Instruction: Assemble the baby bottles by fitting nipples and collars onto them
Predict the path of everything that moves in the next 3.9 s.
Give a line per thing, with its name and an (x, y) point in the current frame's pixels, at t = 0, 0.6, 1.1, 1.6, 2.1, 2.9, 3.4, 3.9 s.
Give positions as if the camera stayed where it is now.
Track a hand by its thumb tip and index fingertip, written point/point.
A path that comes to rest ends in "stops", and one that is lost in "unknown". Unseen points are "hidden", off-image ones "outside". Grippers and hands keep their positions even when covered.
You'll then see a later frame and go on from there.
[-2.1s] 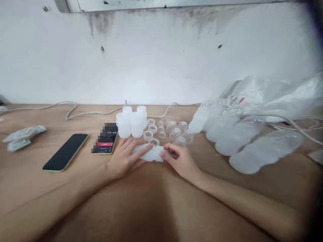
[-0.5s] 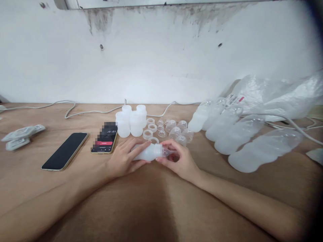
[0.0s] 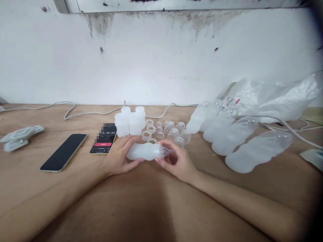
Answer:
frosted baby bottle: (142, 152) (145, 154) (145, 154) (145, 154) (144, 145) (135, 139) (137, 141) (137, 140)
bottle collar with fitted nipple: (160, 151) (161, 151) (162, 150) (162, 149) (162, 147) (146, 127) (148, 131) (148, 132)
translucent collar ring: (152, 141) (152, 141) (152, 141) (152, 141) (152, 141) (152, 141) (158, 150) (150, 145)
left hand: (143, 160)/(144, 138) (146, 162)/(145, 150) (146, 163)/(151, 147) (148, 161)/(148, 145) (147, 157)/(148, 160) (140, 144)/(135, 135) (141, 146)/(136, 137) (142, 147)/(136, 137)
right hand: (156, 160)/(157, 146) (157, 154)/(159, 151) (158, 155)/(159, 149) (158, 151)/(160, 150) (160, 145)/(163, 149) (150, 149)/(152, 134) (161, 156)/(158, 146) (151, 149)/(151, 134)

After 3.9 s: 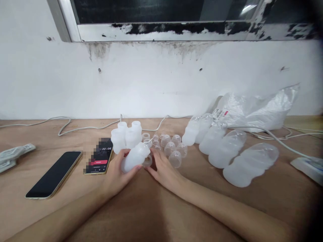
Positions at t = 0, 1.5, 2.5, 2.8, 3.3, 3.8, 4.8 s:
frosted baby bottle: (134, 157) (144, 175) (178, 172) (205, 148) (199, 145) stops
bottle collar with fitted nipple: (144, 148) (160, 172) (188, 156) hidden hidden hidden hidden
clear dome cap: (175, 159) (166, 172) (192, 151) (210, 133) (204, 129) stops
left hand: (139, 164)/(133, 154) (148, 187)/(147, 166) (153, 195)/(152, 167) (151, 188)/(153, 172) (151, 188)/(153, 173) (150, 188)/(153, 174) (144, 209)/(156, 180)
right hand: (149, 166)/(148, 149) (162, 181)/(159, 165) (185, 155)/(182, 148) (204, 138)/(205, 131) (200, 134)/(201, 126) (202, 133)/(203, 124) (159, 193)/(154, 169)

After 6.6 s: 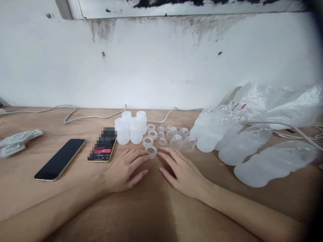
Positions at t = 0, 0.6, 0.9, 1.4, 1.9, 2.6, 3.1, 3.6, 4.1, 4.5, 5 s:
translucent collar ring: (151, 152) (149, 155) (148, 156) (144, 153) (143, 151) (148, 158) (146, 162) (147, 169) (148, 166) stops
clear silicone nipple: (162, 141) (161, 140) (159, 148) (154, 153) (151, 162) (149, 159) (148, 163) (148, 169) (151, 166) stops
left hand: (145, 171)/(152, 159) (148, 165)/(150, 156) (147, 165)/(148, 157) (140, 156)/(142, 154) (140, 153)/(143, 152) (147, 164)/(151, 156) (143, 161)/(149, 160) (144, 166)/(151, 165) (152, 179)/(153, 157) (149, 175)/(153, 160) (149, 173)/(152, 159)
right hand: (162, 167)/(159, 153) (162, 151)/(160, 137) (159, 152)/(157, 142) (157, 156)/(150, 151) (159, 161)/(147, 160) (155, 163)/(155, 160) (153, 164)/(149, 156) (153, 169)/(153, 172) (156, 167)/(157, 172) (156, 163)/(159, 169) (157, 166)/(161, 172)

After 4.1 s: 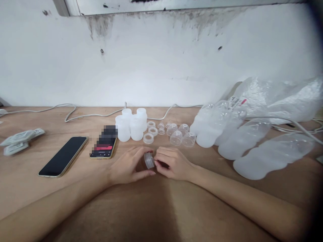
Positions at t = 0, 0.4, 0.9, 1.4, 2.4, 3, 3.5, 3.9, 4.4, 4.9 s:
clear silicone nipple: (151, 161) (152, 160) (152, 159) (152, 159) (151, 158) (152, 158) (152, 159) (151, 158) (153, 158) (156, 155)
left hand: (153, 173)/(154, 152) (150, 169)/(153, 155) (150, 168)/(152, 154) (149, 168)/(152, 154) (149, 166)/(151, 153) (148, 167)/(150, 155) (148, 167)/(150, 154) (148, 166)/(150, 154) (151, 168)/(150, 153) (141, 123)/(129, 112)
right hand: (157, 162)/(158, 166) (157, 159)/(159, 164) (158, 161)/(161, 167) (158, 158)/(161, 165) (159, 159)/(162, 166) (160, 156)/(163, 163) (161, 161)/(162, 167) (159, 157)/(160, 161) (151, 167)/(148, 150) (156, 161)/(148, 146)

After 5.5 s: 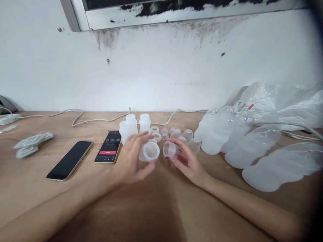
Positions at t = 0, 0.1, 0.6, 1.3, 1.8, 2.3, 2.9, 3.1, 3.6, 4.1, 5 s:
translucent collar ring: (168, 149) (169, 153) (170, 152) (168, 151) (169, 155) (173, 161) (168, 155) (171, 161) (171, 159) (170, 159) (170, 162)
clear silicone nipple: (174, 150) (175, 154) (177, 153) (175, 149) (176, 154) (178, 161) (176, 154) (177, 161) stops
frosted baby bottle: (146, 151) (149, 159) (154, 156) (153, 157) (155, 156) (158, 160) (154, 156) (157, 159) stops
left hand: (154, 158)/(155, 141) (156, 166)/(158, 149) (151, 164)/(157, 143) (154, 165)/(155, 145) (152, 162)/(157, 149) (154, 165)/(160, 154) (153, 163)/(157, 148) (153, 165)/(160, 153) (155, 164)/(160, 151) (154, 164)/(159, 151) (154, 166)/(160, 153)
right hand: (171, 157)/(168, 141) (172, 161)/(169, 144) (172, 160)/(173, 144) (170, 159)/(168, 142) (168, 157)/(173, 153) (174, 151)/(170, 153) (169, 160)/(167, 149) (169, 157)/(176, 161) (173, 163)/(174, 153) (170, 154)/(176, 163) (166, 162)/(169, 157)

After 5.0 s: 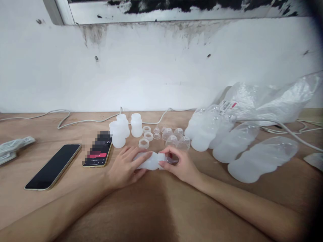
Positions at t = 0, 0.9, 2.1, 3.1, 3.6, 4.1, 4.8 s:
translucent collar ring: (161, 161) (160, 159) (161, 159) (150, 142) (153, 144) (157, 151) (157, 156)
clear silicone nipple: (169, 160) (167, 158) (168, 158) (156, 138) (158, 140) (164, 147) (164, 153)
frosted baby bottle: (148, 161) (147, 159) (147, 159) (139, 150) (140, 152) (143, 159) (144, 163)
clear dome cap: (172, 141) (172, 141) (172, 141) (166, 146) (174, 138) (167, 146) (166, 153)
left hand: (145, 166)/(151, 153) (145, 164)/(151, 151) (144, 164)/(149, 151) (143, 157)/(140, 141) (144, 159)/(144, 142) (145, 167)/(146, 146) (146, 171)/(148, 152)
right hand: (158, 161)/(160, 157) (159, 162)/(159, 153) (157, 169)/(158, 154) (165, 149)/(164, 140) (173, 139)/(172, 131) (166, 150)/(163, 140) (164, 161)/(162, 147)

